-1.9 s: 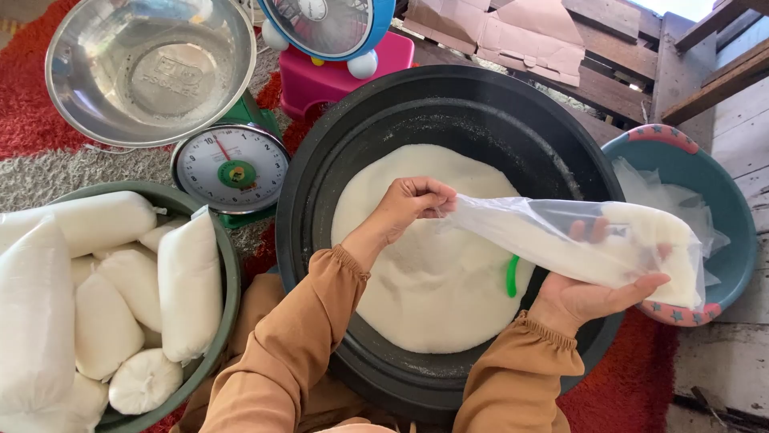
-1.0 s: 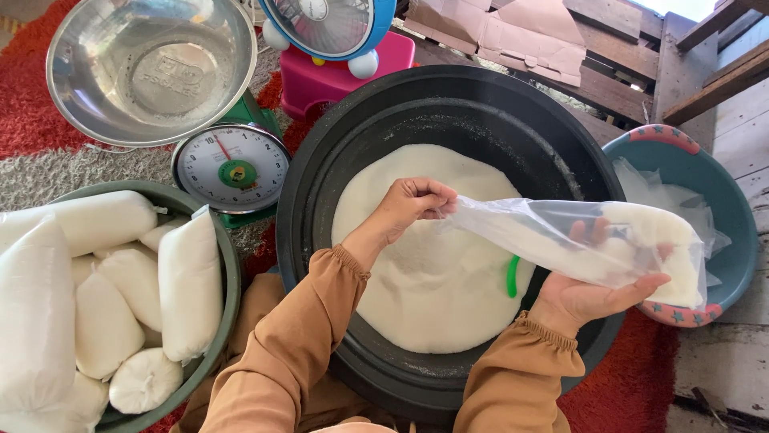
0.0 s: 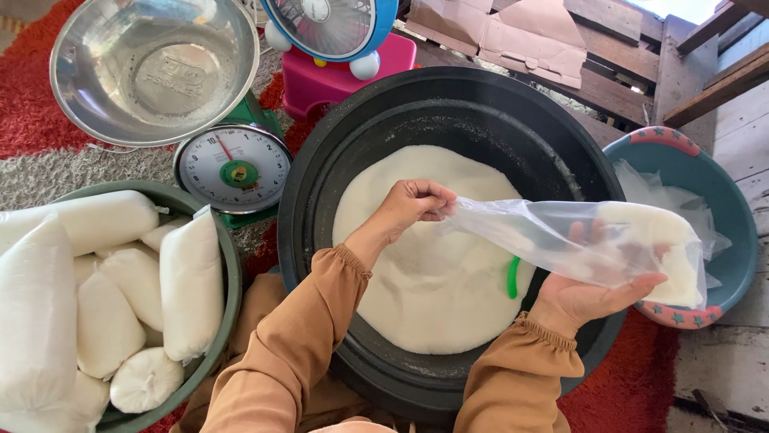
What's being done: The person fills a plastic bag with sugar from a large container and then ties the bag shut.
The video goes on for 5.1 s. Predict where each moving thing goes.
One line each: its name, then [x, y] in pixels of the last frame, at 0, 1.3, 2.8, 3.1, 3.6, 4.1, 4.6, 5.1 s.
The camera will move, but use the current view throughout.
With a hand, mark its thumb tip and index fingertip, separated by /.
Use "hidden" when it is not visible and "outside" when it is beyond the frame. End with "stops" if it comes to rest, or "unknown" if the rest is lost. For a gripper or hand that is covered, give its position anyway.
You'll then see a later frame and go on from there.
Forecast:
clear plastic sugar bag: [585, 244] [574, 242] [557, 237] [547, 235] [538, 233] [525, 240] [512, 248] [512, 233]
left hand: [443, 202]/[452, 198] [440, 208]/[449, 204] [431, 216]/[443, 214] [431, 218]/[442, 215] [428, 218]/[441, 216] [415, 208]/[436, 201] [420, 205]/[435, 202] [420, 190]/[428, 181]
right hand: [658, 280]/[666, 237] [643, 278]/[657, 235] [598, 262]/[623, 226] [574, 256]/[601, 228] [552, 253]/[601, 236] [561, 251]/[618, 218] [568, 263]/[565, 214] [618, 245]/[574, 252]

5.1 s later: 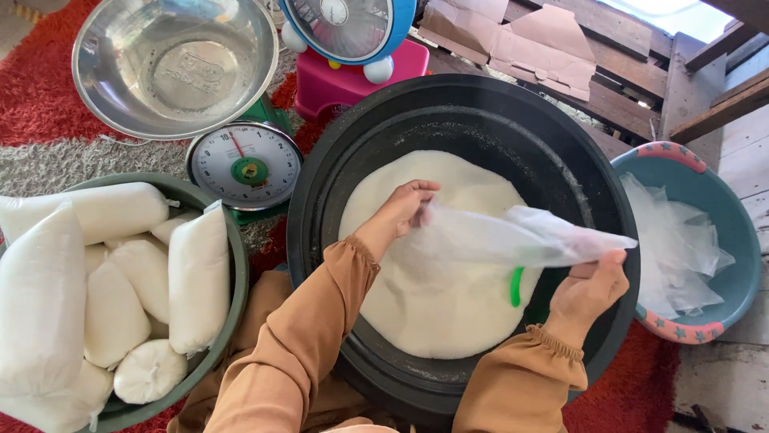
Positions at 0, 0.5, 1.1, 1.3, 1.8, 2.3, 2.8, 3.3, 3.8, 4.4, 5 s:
clear plastic sugar bag: [519, 239] [534, 224] [527, 220] [528, 210] [526, 224] [532, 221] [535, 221] [537, 220] [526, 225] [520, 234] [526, 201]
left hand: [427, 194]/[436, 185] [434, 196]/[435, 184] [422, 193]/[424, 182] [424, 193]/[425, 181] [424, 191]/[426, 181] [431, 195]/[423, 175] [441, 206]/[445, 188] [434, 183]/[435, 164] [424, 173]/[436, 175] [443, 206]/[448, 169] [419, 176]/[423, 168]
right hand: [626, 254]/[581, 260] [607, 254]/[618, 227] [620, 248]/[630, 245] [618, 251]/[635, 250] [635, 257]/[640, 260] [641, 257]/[641, 259] [626, 252]/[639, 244] [625, 262]/[624, 253] [617, 242]/[614, 254] [615, 243]/[635, 248] [606, 248]/[613, 240]

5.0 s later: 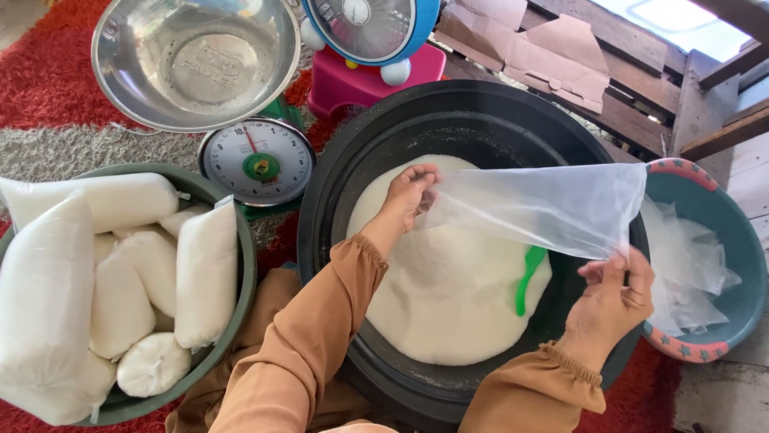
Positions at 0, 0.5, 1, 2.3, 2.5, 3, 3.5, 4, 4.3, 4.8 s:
clear plastic sugar bag: [537, 208] [540, 215] [551, 221] [561, 219] [564, 222] [581, 230] [591, 226] [600, 233] [596, 234] [582, 233]
left hand: [430, 177]/[434, 169] [429, 180]/[434, 168] [434, 173]/[437, 175] [441, 177]/[444, 166] [439, 172]/[444, 157] [461, 205]/[471, 167] [454, 193]/[470, 163] [451, 208]/[474, 169] [448, 202]/[474, 166] [449, 180]/[458, 171]
right hand: [617, 259]/[624, 251] [617, 266]/[636, 259] [647, 268]/[627, 280] [657, 271]/[665, 270] [660, 271]/[648, 277] [679, 284]/[664, 290] [692, 293]/[669, 301] [704, 311]/[672, 309] [705, 315]/[680, 310] [697, 301]/[676, 306]

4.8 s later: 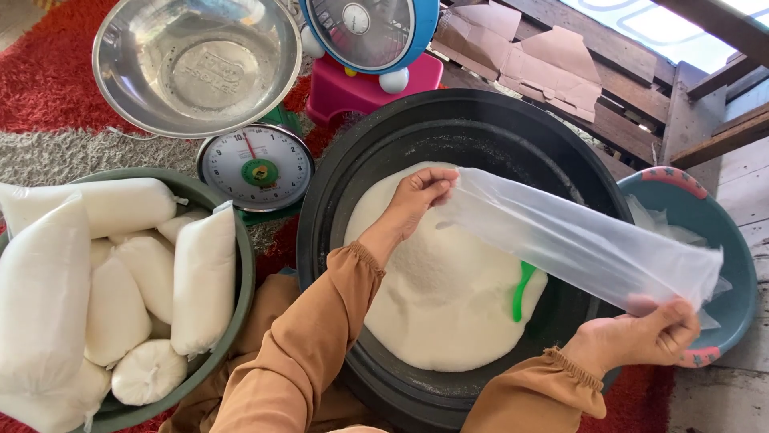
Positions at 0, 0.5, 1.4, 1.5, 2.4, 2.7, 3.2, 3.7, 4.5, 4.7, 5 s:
clear plastic sugar bag: [577, 238] [574, 240] [566, 232] [568, 234] [525, 214] [622, 205] [693, 280] [663, 272] hidden hidden hidden
left hand: [447, 185]/[455, 176] [457, 197]/[467, 183] [443, 195]/[454, 173] [442, 194]/[455, 164] [443, 182]/[444, 155] [441, 182]/[448, 168] [430, 166]/[439, 166] [433, 172]/[442, 169] [437, 159]/[440, 151] [361, 195]/[363, 181] [134, 284]/outside
right hand: [688, 305]/[668, 310] [683, 301]/[668, 298] [671, 287]/[658, 289] [676, 299]/[683, 291] [585, 255]/[599, 245] [702, 253]/[724, 246] [712, 347]/[722, 341] [661, 313]/[660, 318] [455, 276]/[456, 254] [467, 258]/[471, 237] [473, 265]/[475, 240]

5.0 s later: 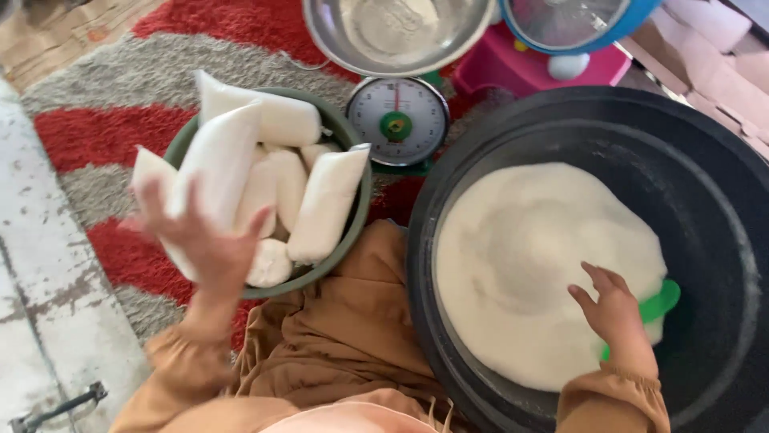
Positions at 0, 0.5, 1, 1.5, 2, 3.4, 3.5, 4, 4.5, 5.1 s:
knotted plastic bag full of sugar: [214, 174] [210, 173] [252, 190] [568, 271] [568, 263] [560, 266] [559, 267] [557, 270] stops
left hand: [277, 205]/[190, 172] [232, 200]/[183, 194] [241, 236]/[190, 209] [556, 294]/[597, 269] [582, 290]/[608, 259] [588, 243]/[581, 249] [582, 244]/[578, 246] [574, 269]/[575, 259] [571, 272]/[572, 264] [572, 274]/[574, 267]
right hand: [574, 291]/[585, 266] [572, 290]/[584, 263] [582, 286]/[595, 262] [613, 287]/[617, 251] [548, 286]/[616, 235] [588, 268]/[594, 250] [587, 270]/[590, 254] [593, 264]/[591, 258] [580, 268]/[587, 271] [590, 273]/[590, 277]

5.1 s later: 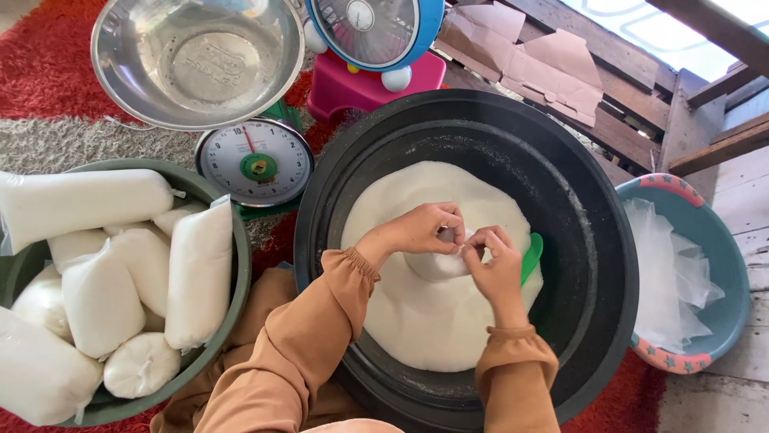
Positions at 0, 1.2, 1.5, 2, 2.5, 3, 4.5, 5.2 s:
left hand: [452, 253]/[452, 246] [458, 254]/[454, 241] [453, 253]/[451, 243] [450, 247]/[460, 238] [449, 246]/[448, 239] [448, 241]/[449, 240] [448, 259]/[451, 236] [462, 264]/[474, 211]
right hand: [468, 248]/[468, 251] [467, 242]/[469, 235] [479, 234]/[479, 234] [471, 252]/[476, 238] [468, 248]/[468, 248] [463, 249]/[466, 243] [474, 247]/[480, 240] [483, 244]/[482, 239]

